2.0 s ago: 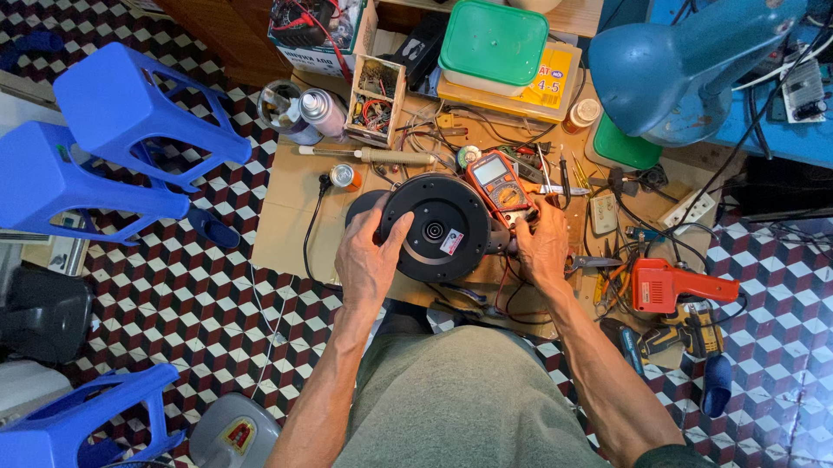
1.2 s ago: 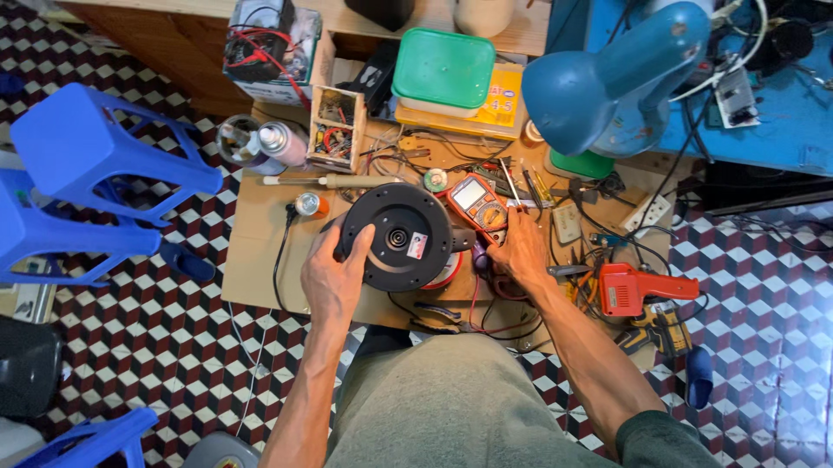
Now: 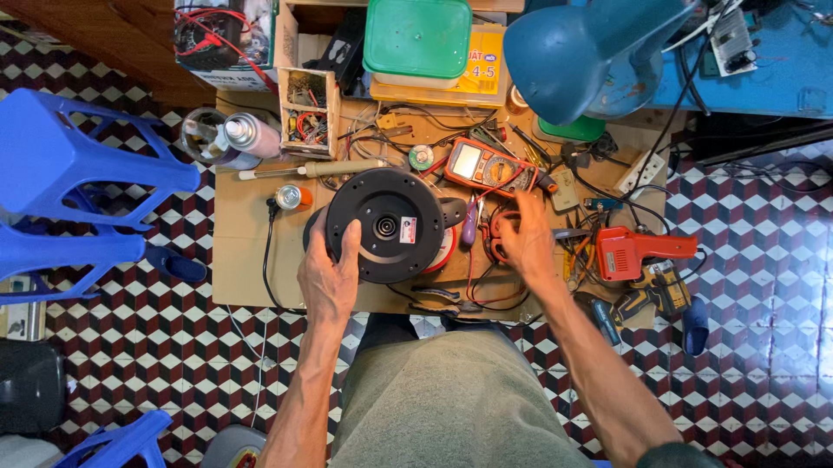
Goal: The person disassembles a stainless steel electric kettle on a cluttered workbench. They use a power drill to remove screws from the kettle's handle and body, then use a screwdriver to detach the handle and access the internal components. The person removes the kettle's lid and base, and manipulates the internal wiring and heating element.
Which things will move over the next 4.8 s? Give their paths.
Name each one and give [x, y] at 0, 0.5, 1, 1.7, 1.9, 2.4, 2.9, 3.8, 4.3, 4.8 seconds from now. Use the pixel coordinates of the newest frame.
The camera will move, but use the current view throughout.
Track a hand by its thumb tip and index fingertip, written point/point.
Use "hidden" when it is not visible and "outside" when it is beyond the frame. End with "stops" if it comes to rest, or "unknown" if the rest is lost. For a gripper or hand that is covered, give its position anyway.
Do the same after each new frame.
stainless steel electric kettle: [387, 226] [420, 250] [410, 236] [434, 244] [434, 255] [414, 255] [405, 255] [407, 247] [389, 253] [396, 245]
orange digital multimeter: [491, 169] [491, 169] [491, 169] [486, 173] [483, 182] [520, 175] [494, 58] [403, 1] stops
red and black test leads: [492, 279] [492, 279] [492, 279] [492, 279] [492, 279] [492, 279] [492, 279] [492, 279] [464, 165] [490, 133]
left hand: [355, 225]/[333, 208] [408, 307]/[384, 269] [362, 249]/[354, 225] [404, 247]/[360, 204] [403, 252]/[360, 212] [404, 239]/[348, 204] [390, 238]/[341, 213] [387, 229]/[352, 190] [363, 234]/[354, 197] [378, 226]/[345, 185]
right hand: [503, 222]/[518, 193] [476, 234]/[449, 242] [456, 238]/[451, 227] [510, 212]/[529, 174] [503, 217]/[514, 164] [506, 219]/[554, 189] [461, 103]/[522, 85] [474, 199]/[491, 194] [466, 176]/[471, 179] [510, 148]/[505, 154]

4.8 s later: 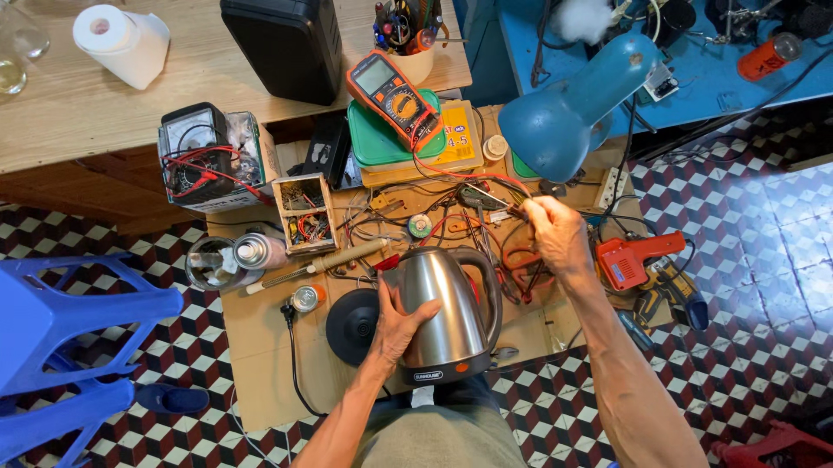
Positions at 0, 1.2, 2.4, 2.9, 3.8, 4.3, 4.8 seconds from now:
stainless steel electric kettle: [440, 312] [467, 309] [467, 309] [458, 309] [436, 306] [440, 313] [442, 316]
red and black test leads: [501, 192] [358, 64] [386, 226] stops
yellow and black cordless drill: [661, 294] [661, 294] [661, 294] [661, 304] [691, 316] [727, 328] [720, 320]
red soldering gun: [633, 259] [633, 259] [633, 259] [633, 259] [632, 276] [646, 281] [649, 277]
left hand: [435, 306]/[375, 272] [225, 92]/[283, 70] [413, 249]/[366, 213] [496, 328]/[419, 292] [469, 323]/[391, 312] [462, 335]/[407, 298] [453, 344]/[441, 313]
right hand: [529, 203]/[522, 208] [448, 192]/[448, 216] [581, 358]/[585, 354] [633, 307]/[633, 307] [663, 347]/[685, 338] [673, 345]/[702, 342] [670, 330]/[695, 331]

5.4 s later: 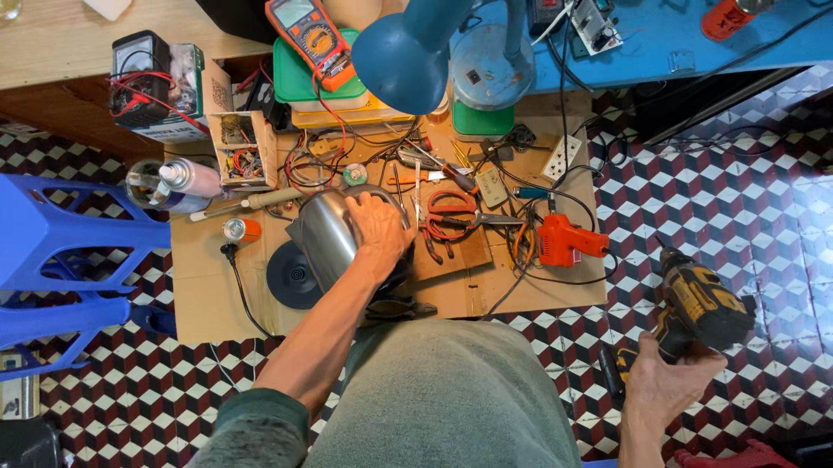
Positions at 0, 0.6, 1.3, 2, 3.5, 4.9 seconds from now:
stainless steel electric kettle: [341, 239] [330, 256] [313, 262] [293, 261] [291, 262] [297, 264]
yellow and black cordless drill: [690, 316] [731, 337] [489, 269] [417, 249] [386, 234] [334, 216]
left hand: [417, 230]/[385, 217] [392, 238]/[381, 238] [331, 239]/[330, 250] [330, 243]/[326, 251] [332, 253]/[333, 255] [333, 255]/[336, 258]
right hand: [642, 338]/[692, 341] [680, 332]/[693, 325] [477, 296]/[481, 271] [427, 288]/[426, 253] [421, 269]/[401, 213] [379, 243]/[383, 212]

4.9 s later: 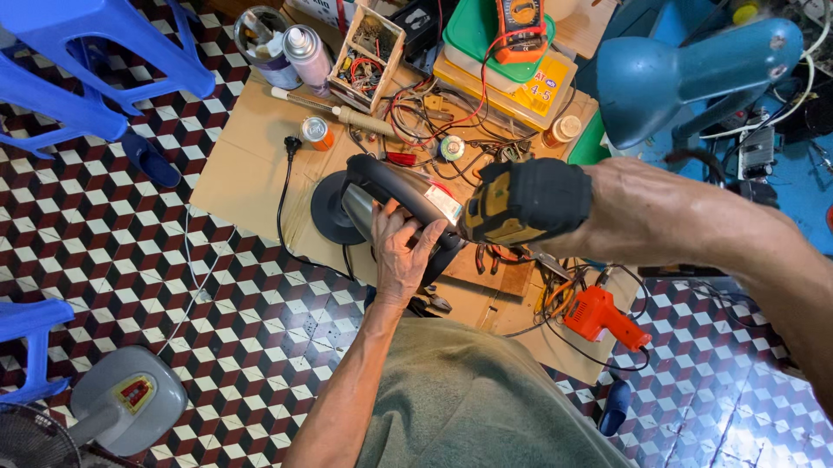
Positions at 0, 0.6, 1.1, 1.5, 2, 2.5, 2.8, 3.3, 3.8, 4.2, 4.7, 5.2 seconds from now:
stainless steel electric kettle: [397, 212] [394, 207] [393, 205] [396, 202] [398, 197] [396, 195] [395, 196] [401, 205] [407, 197] [430, 200] [486, 203] [492, 224]
yellow and black cordless drill: [527, 205] [500, 199] [509, 199] [527, 199] [540, 198] [578, 208] [609, 231] [593, 283] [556, 261] [567, 266] stops
left hand: [445, 225]/[435, 226] [442, 223]/[436, 219] [443, 223]/[435, 220] [448, 223]/[413, 207] [447, 233]/[452, 208] [453, 226]/[453, 207] [453, 222]/[453, 211] [464, 199]/[454, 194] [494, 193]/[484, 185] [357, 201]/[349, 201] [294, 151]/[287, 150] [315, 159]/[315, 167]
right hand: [544, 252]/[550, 221] [512, 250]/[519, 205] [517, 249]/[524, 205] [532, 254]/[547, 224] [543, 249]/[560, 224] [550, 262]/[554, 220] [574, 271]/[576, 229] [579, 277]/[579, 265] [547, 271]/[555, 270] [471, 193]/[487, 194] [527, 229]/[527, 234] [530, 261]/[524, 266]

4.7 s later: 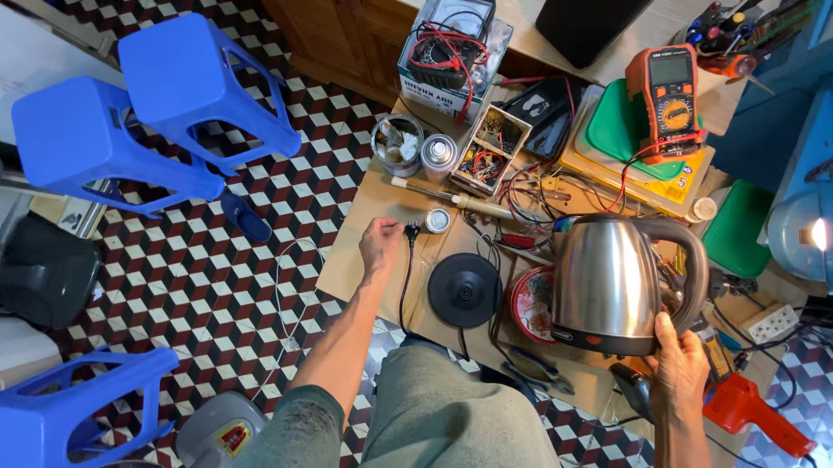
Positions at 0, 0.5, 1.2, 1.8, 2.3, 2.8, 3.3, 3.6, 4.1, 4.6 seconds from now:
stainless steel electric kettle: [609, 283] [610, 300] [633, 300] [634, 288] [599, 312] [578, 303] [599, 301] [601, 302] [606, 320] [629, 315]
orange-handled knife: [651, 267] [651, 267] [651, 267] [651, 267] [651, 267] [651, 267] [651, 267] [651, 267] [651, 267] [618, 252]
left hand: [401, 227]/[392, 225] [419, 232]/[416, 238] [444, 226]/[448, 233] [529, 255]/[525, 247] [634, 281]/[599, 227] [587, 336]/[608, 269] [589, 330]/[600, 297] [618, 338]/[604, 292] [631, 347]/[599, 311] [637, 340]/[604, 307]
right hand: [664, 318]/[658, 318] [661, 344]/[650, 346] [661, 347]/[648, 340] [669, 336]/[665, 335] [624, 362]/[632, 341] [595, 333]/[609, 313] [665, 329]/[643, 319] [647, 343]/[620, 340] [625, 368]/[601, 369] [615, 260]/[611, 255]

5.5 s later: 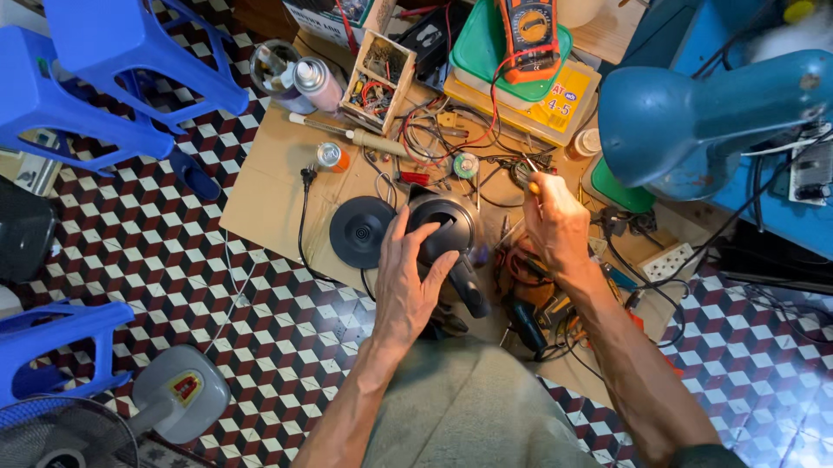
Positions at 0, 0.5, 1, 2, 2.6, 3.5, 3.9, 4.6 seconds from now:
stainless steel electric kettle: [442, 237] [442, 245] [436, 249] [439, 240] [436, 231] [432, 221] [438, 223] [446, 231]
orange-handled knife: [534, 182] [593, 364] [567, 331] [500, 313] [482, 287] [473, 267] [481, 269] [482, 295]
left hand: [456, 256]/[433, 224] [455, 260]/[433, 229] [451, 263]/[433, 231] [471, 300]/[439, 203] [469, 295]/[437, 197] [469, 288]/[437, 189] [441, 275]/[457, 190] [445, 262]/[482, 199]
right hand: [532, 191]/[537, 179] [579, 347]/[581, 307] [555, 338]/[537, 323] [511, 328]/[506, 300] [495, 312]/[490, 280] [489, 302]/[494, 290] [494, 300]/[501, 291] [485, 317]/[499, 278]

